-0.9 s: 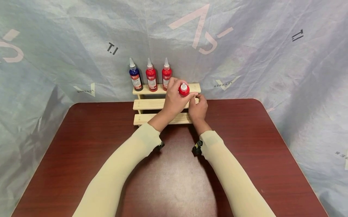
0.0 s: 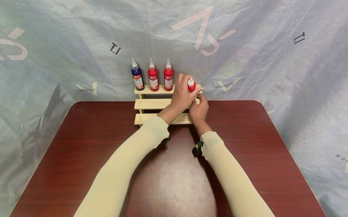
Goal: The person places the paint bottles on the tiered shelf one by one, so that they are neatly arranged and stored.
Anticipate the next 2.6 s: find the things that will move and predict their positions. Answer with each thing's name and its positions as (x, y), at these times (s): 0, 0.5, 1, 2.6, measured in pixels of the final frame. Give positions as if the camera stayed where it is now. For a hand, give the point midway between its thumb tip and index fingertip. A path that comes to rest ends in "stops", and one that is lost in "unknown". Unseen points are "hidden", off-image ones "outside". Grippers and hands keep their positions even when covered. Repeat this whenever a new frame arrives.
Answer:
red paint bottle with white nozzle: (191, 87) (195, 81) (194, 78) (190, 79)
left hand: (200, 85) (202, 79) (200, 74) (197, 89)

